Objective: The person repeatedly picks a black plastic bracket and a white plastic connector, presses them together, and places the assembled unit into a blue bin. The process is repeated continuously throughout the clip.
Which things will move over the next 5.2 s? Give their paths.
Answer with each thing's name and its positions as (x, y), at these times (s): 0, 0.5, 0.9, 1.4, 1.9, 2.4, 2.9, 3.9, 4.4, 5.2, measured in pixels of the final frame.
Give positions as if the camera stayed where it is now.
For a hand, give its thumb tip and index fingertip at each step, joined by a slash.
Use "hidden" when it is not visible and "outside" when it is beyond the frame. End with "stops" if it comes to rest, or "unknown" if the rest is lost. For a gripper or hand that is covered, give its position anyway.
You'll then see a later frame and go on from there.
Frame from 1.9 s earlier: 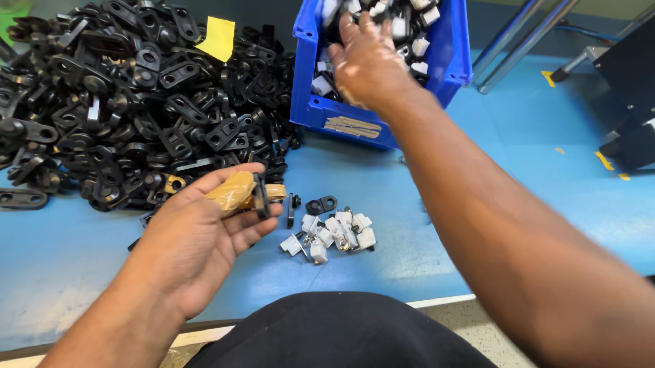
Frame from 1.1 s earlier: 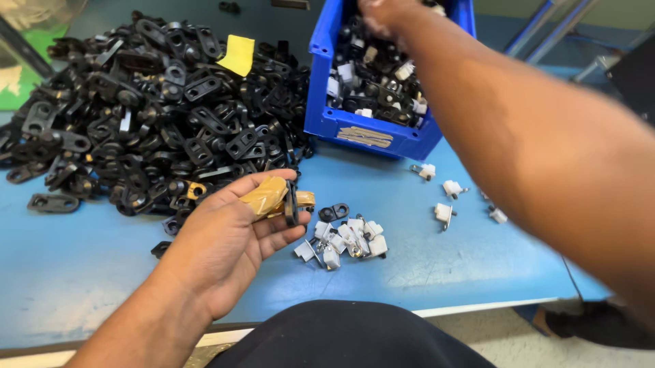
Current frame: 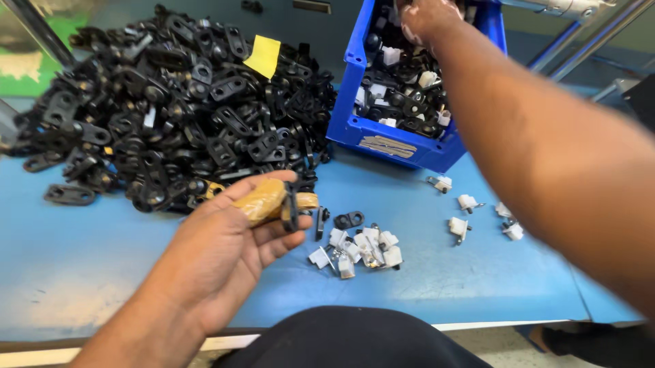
black plastic bracket: (291, 206) (290, 204) (294, 217) (277, 221) (311, 228) (336, 228) (375, 191) (395, 184) (413, 165) (427, 145)
white plastic connector: (388, 239) (388, 239) (388, 239) (388, 239) (382, 236) (377, 233) (392, 173) (405, 155) (447, 154) (424, 160)
left hand: (272, 191)/(292, 177) (271, 186)/(292, 173) (270, 204)/(291, 193) (262, 207)/(274, 191) (293, 238)/(309, 203) (319, 236)/(337, 205) (355, 181)/(372, 183) (406, 144)/(398, 140) (389, 164)/(387, 147) (395, 150)/(402, 108)
right hand: (408, 5)/(416, 5) (411, 12)/outside (385, 58)/(398, 33) (380, 142)/(386, 138) (388, 226)/(390, 215) (375, 239)/(385, 228) (392, 188)/(391, 166) (404, 180)/(427, 147) (435, 165)/(435, 137) (423, 200)/(457, 165)

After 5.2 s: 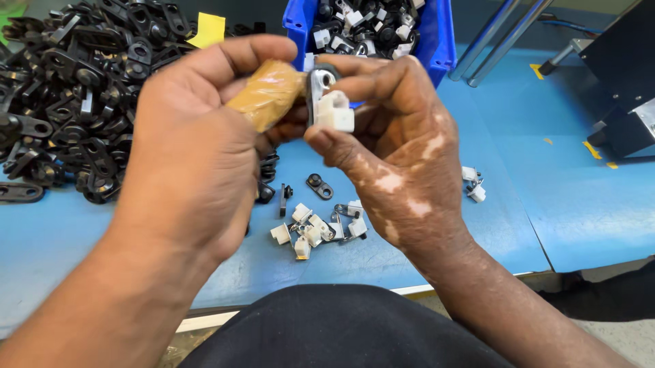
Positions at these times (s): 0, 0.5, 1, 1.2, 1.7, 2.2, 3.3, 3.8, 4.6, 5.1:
black plastic bracket: (318, 90) (330, 122) hidden hidden hidden hidden hidden hidden hidden hidden
white plastic connector: (335, 113) (335, 141) hidden hidden hidden hidden hidden hidden hidden hidden
black plastic bracket: (285, 198) (285, 198) (297, 183) (303, 176) (319, 156) (297, 111) (322, 128) (317, 95) (309, 97) (356, 66)
white plastic connector: (355, 208) (355, 208) (355, 208) (350, 198) (354, 132) (329, 113) (341, 87) (350, 69) (333, 98) (352, 93)
left hand: (289, 98)/(293, 56) (302, 140)/(305, 119) (286, 203)/(280, 185) (285, 198)/(281, 172) (305, 143)/(321, 130) (290, 114)/(311, 123) (335, 76)/(333, 60) (308, 127)/(313, 61) (297, 83)/(285, 40) (323, 93)/(325, 64)
right hand: (317, 144)/(353, 109) (304, 166)/(350, 127) (360, 188)/(366, 166) (344, 211)/(351, 197) (365, 124)/(369, 110) (333, 133)/(336, 98) (328, 117)/(356, 78) (326, 95)/(363, 65) (304, 108)/(318, 89) (327, 126)/(358, 86)

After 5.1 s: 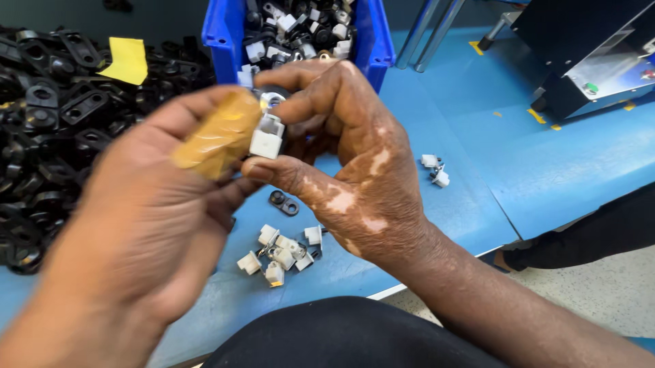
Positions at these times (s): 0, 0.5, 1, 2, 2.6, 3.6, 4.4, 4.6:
black plastic bracket: (268, 102) (265, 144) hidden hidden hidden hidden hidden hidden
white plastic connector: (266, 139) (259, 156) hidden hidden hidden hidden hidden hidden
black plastic bracket: (285, 202) (285, 202) (284, 208) (236, 159) (237, 150) (224, 165) (190, 79) (203, 117)
white plastic connector: (313, 235) (313, 235) (313, 235) (259, 158) (244, 134) (243, 130) (247, 97) (211, 143)
left hand: (245, 130)/(243, 95) (206, 133)/(244, 142) (268, 205)/(262, 193) (217, 166)/(250, 166) (221, 164)/(210, 116) (205, 122)/(213, 111) (173, 131)/(150, 46) (189, 127)/(174, 60)
right hand: (253, 171)/(280, 120) (245, 185)/(281, 104) (323, 210)/(330, 192) (268, 171)/(262, 125) (245, 156)/(257, 103) (230, 152)/(260, 112) (214, 112)/(228, 73) (195, 156)/(227, 91)

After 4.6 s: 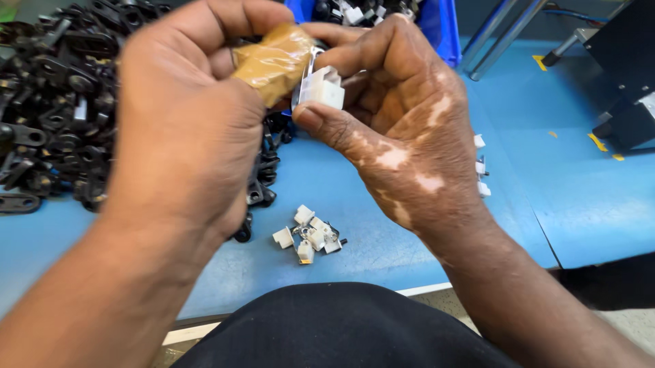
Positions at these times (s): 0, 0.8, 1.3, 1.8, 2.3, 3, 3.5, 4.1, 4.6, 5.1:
black plastic bracket: (305, 74) (346, 99) hidden hidden hidden hidden hidden hidden hidden hidden
white plastic connector: (323, 90) (333, 114) hidden hidden hidden hidden hidden hidden hidden hidden
black plastic bracket: hidden hidden hidden hidden hidden (357, 165) (313, 147) (324, 130) (329, 134) (324, 155)
white plastic connector: (304, 216) (304, 216) (304, 216) (297, 213) (354, 174) (388, 149) (345, 167) (336, 101) (352, 116) (355, 117)
white plastic connector: (318, 225) (318, 225) (318, 225) (322, 212) (324, 203) hidden hidden (310, 194) stops
left hand: (281, 86)/(284, 22) (316, 110)/(309, 86) (250, 169)/(245, 153) (264, 168)/(260, 156) (299, 196)/(300, 168) (348, 170)/(370, 136) (293, 156)/(313, 157) (301, 132)/(302, 82) (312, 131)/(320, 105) (325, 142)/(308, 90)
right hand: (296, 105)/(331, 52) (307, 149)/(375, 86) (390, 89)/(423, 36) (292, 232)/(303, 205) (349, 183)/(349, 161) (374, 161)/(379, 138) (331, 162)/(329, 134) (332, 115)/(340, 84) (336, 141)/(349, 93) (329, 148)/(359, 110)

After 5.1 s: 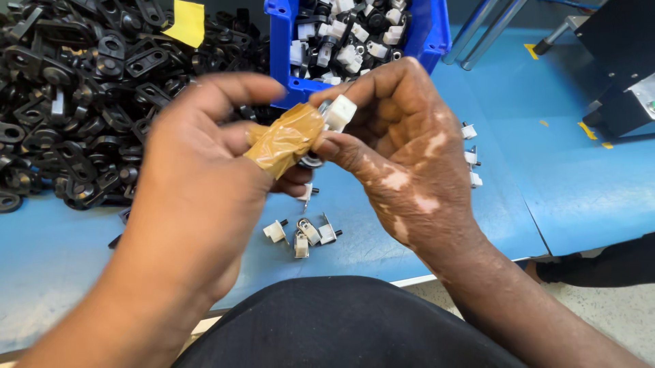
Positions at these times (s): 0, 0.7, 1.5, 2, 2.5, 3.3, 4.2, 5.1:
black plastic bracket: (312, 151) (304, 120) (324, 104) (307, 143) hidden hidden hidden hidden
white plastic connector: (340, 112) (332, 112) (318, 131) (318, 149) hidden hidden hidden hidden
black plastic bracket: hidden hidden hidden hidden hidden (273, 109) (289, 127) (309, 64)
white plastic connector: (306, 191) (306, 191) (306, 191) (306, 191) (306, 191) (313, 107) (317, 90) (351, 50)
left hand: (313, 138)/(295, 84) (276, 117)/(246, 86) (294, 131)/(292, 86) (289, 139)/(295, 128) (277, 177)/(275, 160) (257, 116)/(276, 126) (300, 79)/(295, 54) (292, 21)/outside
right hand: (317, 144)/(348, 104) (310, 102)/(310, 97) (285, 158)/(338, 114) (306, 173)/(331, 132) (308, 179)/(322, 155) (309, 126)/(310, 89) (299, 121)/(329, 77) (307, 64)/(329, 57)

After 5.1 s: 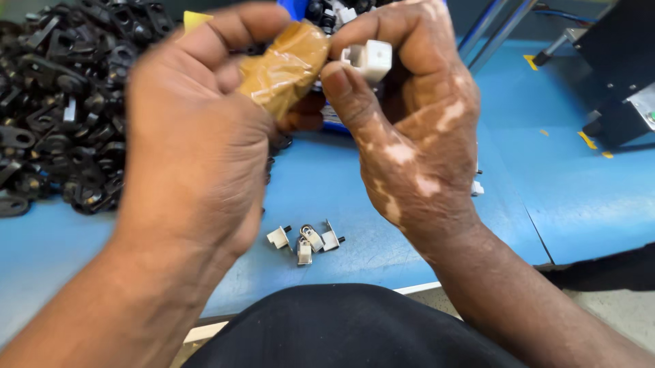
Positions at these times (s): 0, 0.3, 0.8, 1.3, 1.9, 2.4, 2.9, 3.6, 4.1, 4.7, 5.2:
black plastic bracket: (327, 72) (339, 74) (357, 77) (336, 104) (314, 141) (319, 187) hidden hidden hidden hidden hidden
white plastic connector: (369, 59) (372, 69) (379, 98) (331, 131) (325, 151) (326, 189) hidden hidden hidden hidden hidden
black plastic bracket: hidden hidden hidden hidden hidden hidden hidden (293, 148) (321, 133) (309, 135) (315, 96)
white plastic connector: (278, 237) (278, 237) (278, 237) (278, 237) (278, 237) (278, 237) (278, 237) (314, 111) (319, 86) (333, 82) (358, 61)
left hand: (315, 31)/(303, 0) (307, 74)/(285, 21) (326, 74)/(324, 49) (309, 124)/(312, 65) (283, 148)/(289, 132) (286, 186)/(291, 131) (249, 140)/(250, 122) (256, 140)/(278, 148) (289, 125)/(287, 104) (328, 49)/outside (276, 73)/(300, 92)
right hand: (326, 71)/(346, 65) (333, 63)/(346, 45) (355, 124)/(391, 94) (293, 161)/(355, 106) (303, 179)/(330, 123) (303, 220)/(323, 175) (290, 222)/(304, 200) (322, 132)/(326, 99) (319, 101)/(315, 79) (315, 111)/(350, 70) (322, 97)/(375, 60)

